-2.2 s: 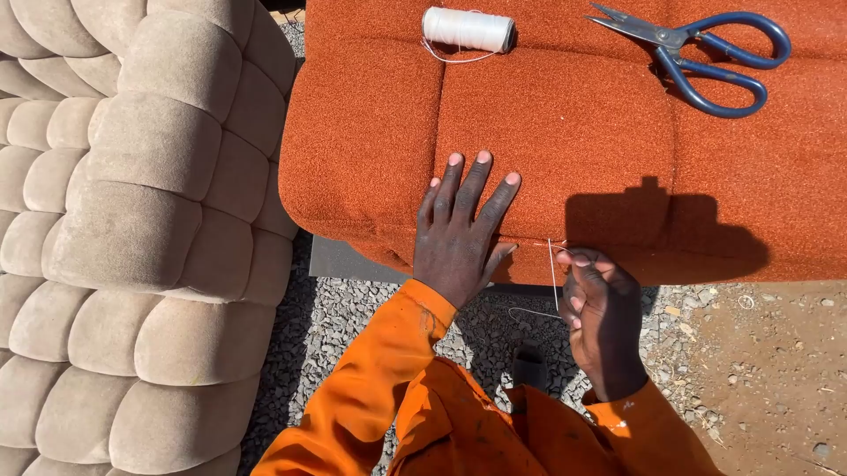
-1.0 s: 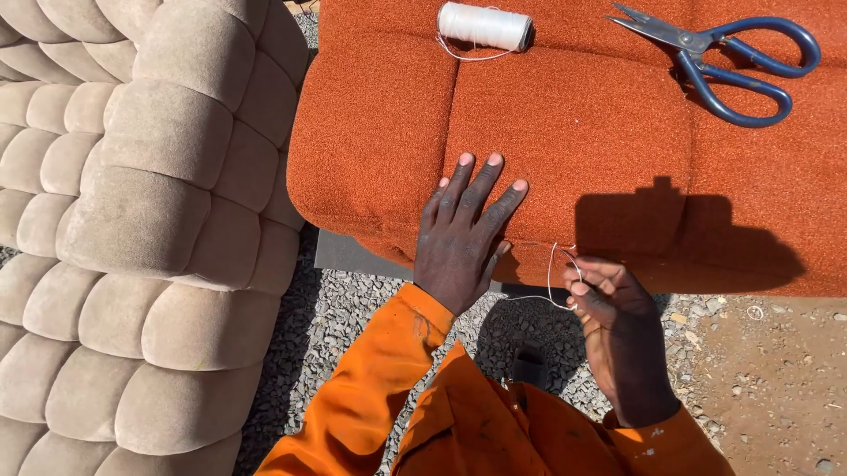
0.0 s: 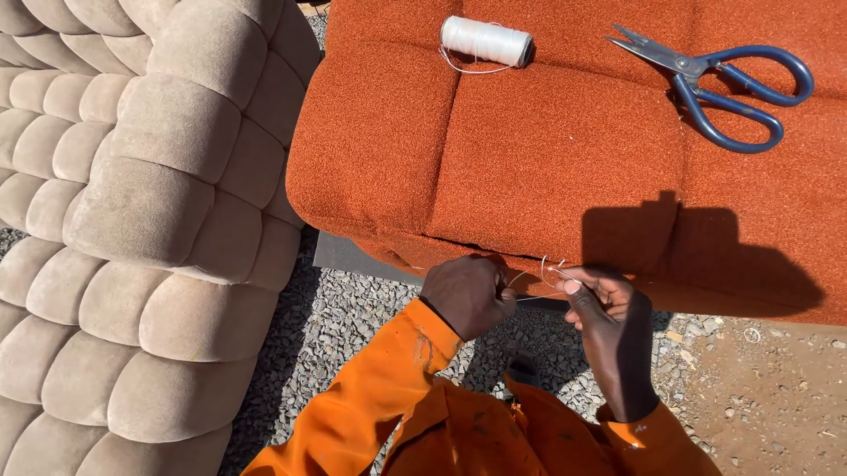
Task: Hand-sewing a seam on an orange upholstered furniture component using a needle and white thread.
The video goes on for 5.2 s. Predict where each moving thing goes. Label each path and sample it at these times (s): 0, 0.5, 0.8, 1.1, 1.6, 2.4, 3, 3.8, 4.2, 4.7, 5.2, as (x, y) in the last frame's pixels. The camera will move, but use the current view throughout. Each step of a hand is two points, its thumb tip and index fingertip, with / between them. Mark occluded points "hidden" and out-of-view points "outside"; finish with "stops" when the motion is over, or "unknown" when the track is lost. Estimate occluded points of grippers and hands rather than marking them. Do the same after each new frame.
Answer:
curved metal needle: (557, 271) hidden hidden hidden hidden (576, 330) (546, 350) (556, 282) (550, 274) (550, 264) (546, 260)
length of white thread: (540, 274) (481, 307) (459, 287) (512, 270) (540, 262) (529, 289) (533, 299) (400, 305) (523, 318) (525, 296) (527, 294)
left hand: (508, 290)/(488, 299) (480, 332)/(431, 355) (429, 252)/(442, 265) (450, 234)/(449, 261) (490, 260)/(484, 284) (504, 286)/(516, 296) (536, 257)/(530, 285) (237, 338)/(245, 318) (227, 385)/(236, 387) (459, 279)/(459, 206) (495, 251)/(525, 182)
right hand: (564, 283)/(563, 276) (509, 308)/(468, 294) (501, 253)/(489, 271) (420, 212)/(407, 233) (452, 252)/(439, 279) (569, 329)/(556, 333) (556, 343)/(546, 342) (568, 305)/(560, 313) (565, 294)/(548, 297) (562, 293)/(563, 290) (548, 273)/(544, 272)

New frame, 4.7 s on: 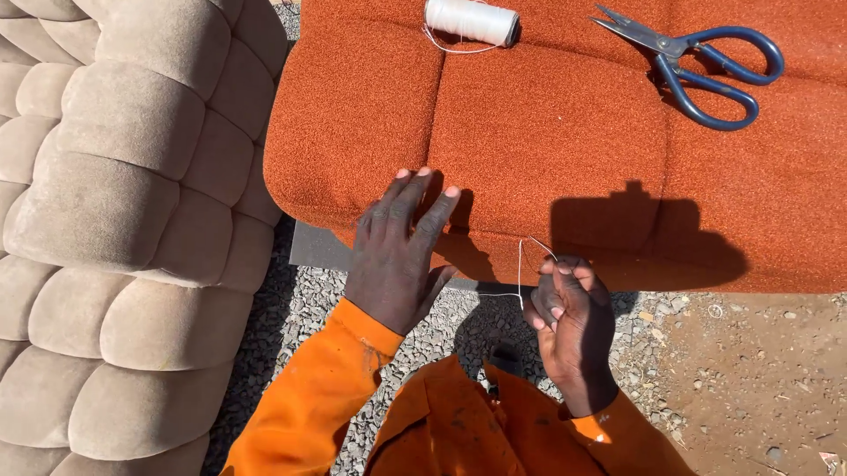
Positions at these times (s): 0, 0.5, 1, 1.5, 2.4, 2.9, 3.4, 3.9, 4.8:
curved metal needle: (544, 247) (539, 244) (551, 245) (543, 254) hidden hidden (386, 284) (494, 285) (498, 291)
length of white thread: (520, 280) (521, 279) (532, 270) (524, 275) (488, 247) (480, 259) (469, 257) (503, 261) (503, 265)
left hand: (453, 266)/(453, 190) (487, 237)/(518, 165) (480, 223)/(519, 166) (469, 214)/(505, 187) (424, 286)/(404, 315) (384, 310)/(391, 344) (371, 244)/(353, 231) (450, 264)/(417, 260) (465, 276)/(465, 296)
right hand: (556, 276)/(558, 273) (541, 257)/(537, 256) (569, 273)/(558, 271) (539, 268)/(527, 252) (567, 261)/(564, 240) (416, 286)/(401, 295) (399, 279)/(388, 288) (515, 293)/(504, 287) (516, 291)/(501, 296)

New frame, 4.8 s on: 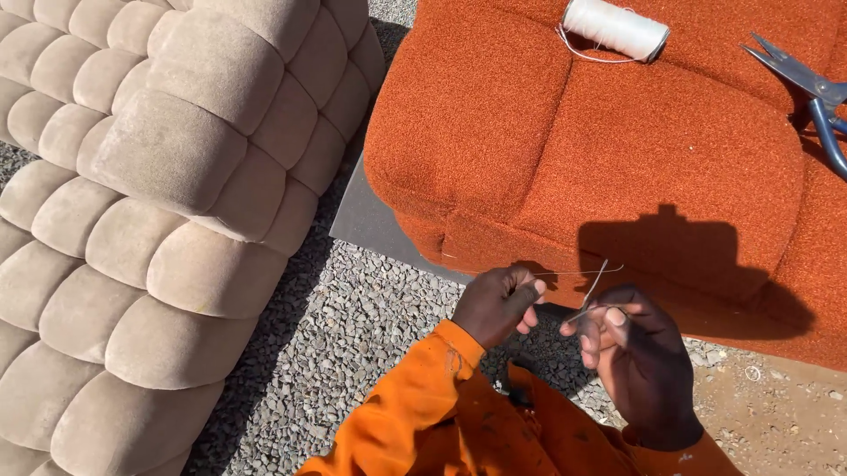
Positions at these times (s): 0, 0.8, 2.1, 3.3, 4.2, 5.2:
curved metal needle: (590, 309) (588, 326) (675, 279) (628, 267) (617, 277) (615, 268)
length of white thread: (593, 283) (588, 282) (619, 294) (606, 288) (593, 287) (593, 272)
left hand: (543, 285)/(537, 305) (562, 276)/(557, 287) (443, 257)/(448, 242) (579, 247)/(650, 173) (565, 252)/(651, 180) (569, 229)/(548, 251)
right hand: (612, 314)/(593, 315) (621, 321)/(599, 321) (689, 306)/(680, 299) (642, 282)/(622, 271) (624, 300)/(602, 296) (626, 280)/(624, 270)

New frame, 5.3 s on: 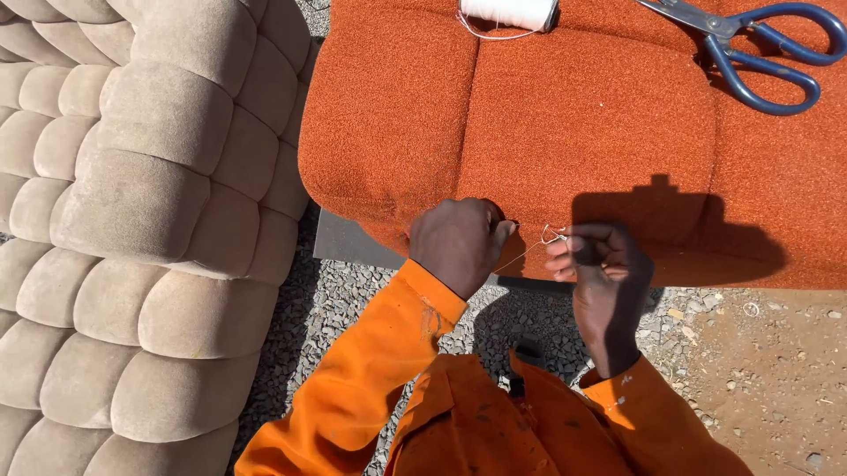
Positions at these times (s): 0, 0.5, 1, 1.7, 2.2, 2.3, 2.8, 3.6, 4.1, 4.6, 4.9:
curved metal needle: (557, 234) (491, 207) (418, 177) (437, 206) (526, 264) (535, 266) (528, 267) (531, 272) (535, 273) (528, 273) (519, 272)
length of white thread: (532, 246) (473, 242) (474, 227) (477, 204) (515, 262) (513, 269) (509, 254) (511, 256) (514, 271) (506, 265) (504, 273)
left hand: (505, 224)/(493, 232) (398, 265)/(369, 286) (368, 174)/(366, 111) (372, 171)/(389, 131) (543, 233)/(534, 272) (530, 238)/(508, 283) (507, 246)/(508, 261) (513, 248)/(506, 261) (524, 241)/(514, 256) (504, 246)/(498, 257) (519, 247)/(512, 259)
right hand: (573, 237)/(571, 230) (521, 267)/(532, 234) (435, 188)/(427, 190) (460, 232)/(447, 227) (548, 286)/(535, 281) (556, 286)/(543, 284) (543, 293)/(537, 281) (547, 306)/(539, 296) (546, 308)/(540, 298) (536, 306)/(531, 297) (528, 307)/(523, 298)

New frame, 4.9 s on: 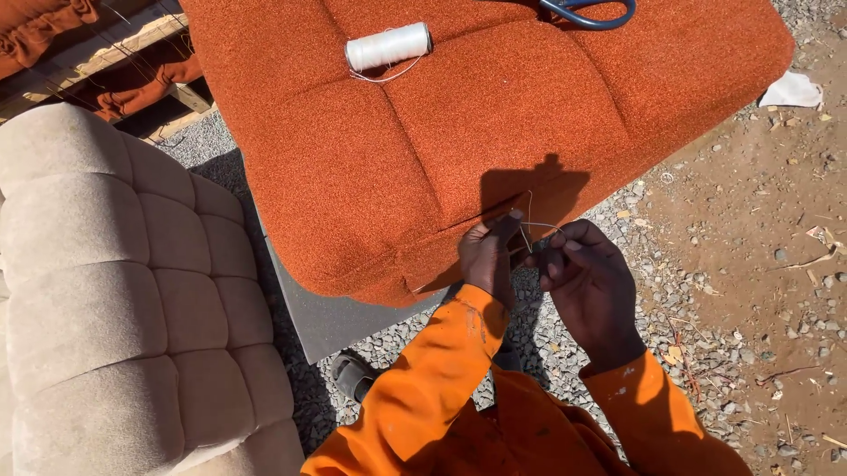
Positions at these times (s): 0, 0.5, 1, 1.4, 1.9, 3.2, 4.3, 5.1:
curved metal needle: (541, 225) (543, 222) (541, 221) (544, 220) (547, 219) (502, 212) (496, 230) (455, 185)
length of white thread: (525, 237) (525, 236) (524, 235) (525, 236) (527, 234) (473, 263) (413, 227) (284, 288)
left hand: (519, 212)/(519, 226) (518, 211)/(520, 225) (517, 209)/(516, 223) (521, 209)/(515, 224) (521, 210)/(519, 226) (451, 280)/(457, 242) (340, 240)/(370, 201) (240, 307)/(180, 254)
right hand: (568, 246)/(559, 242) (570, 245)/(560, 240) (570, 244)/(561, 240) (571, 245)/(563, 241) (572, 243)/(563, 238) (531, 234)/(516, 232) (509, 202)/(499, 213) (458, 233)/(449, 244)

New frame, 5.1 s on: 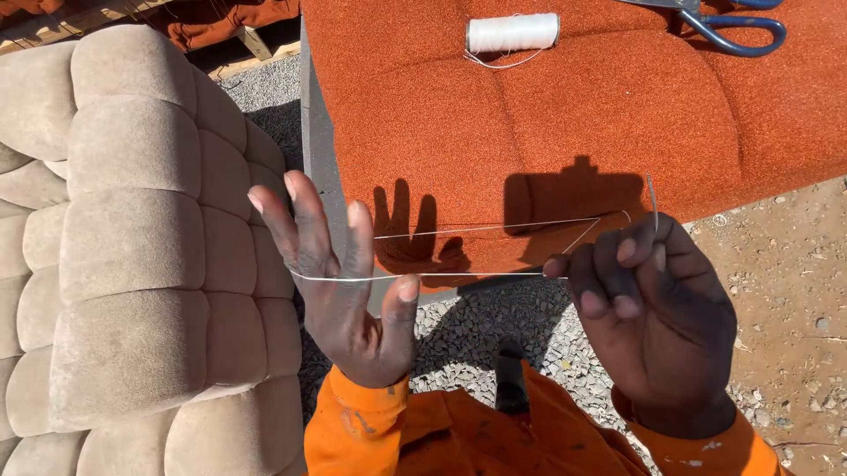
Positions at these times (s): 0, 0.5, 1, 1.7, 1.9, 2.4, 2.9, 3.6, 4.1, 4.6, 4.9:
curved metal needle: (654, 205) (602, 234) (663, 241) (729, 247) (639, 222) (630, 210) (626, 209) (630, 213) (625, 212) (606, 216) (630, 213)
length of white thread: (443, 275) (302, 344) (354, 299) (620, 249) (629, 219) (628, 222) (627, 223) (613, 236) (616, 230) stops
left hand: (397, 285)/(352, 218) outside/(1, 436) (218, 257)/(237, 281) (592, 231)/(612, 149) (575, 221)/(603, 148) (578, 221)/(604, 146) (580, 219)/(607, 142) (550, 225)/(608, 144) (539, 236)/(606, 152) (534, 235)/(610, 153) (543, 227)/(613, 161)
right hand: (642, 257)/(627, 266) (604, 265)/(584, 277) (737, 255)/(724, 267) (766, 255)/(747, 242) (666, 234)/(657, 222) (657, 218)/(649, 207) (655, 217)/(645, 208) (652, 235)/(645, 223) (648, 225)/(638, 217) (627, 218)/(614, 216) (655, 221)/(653, 214)

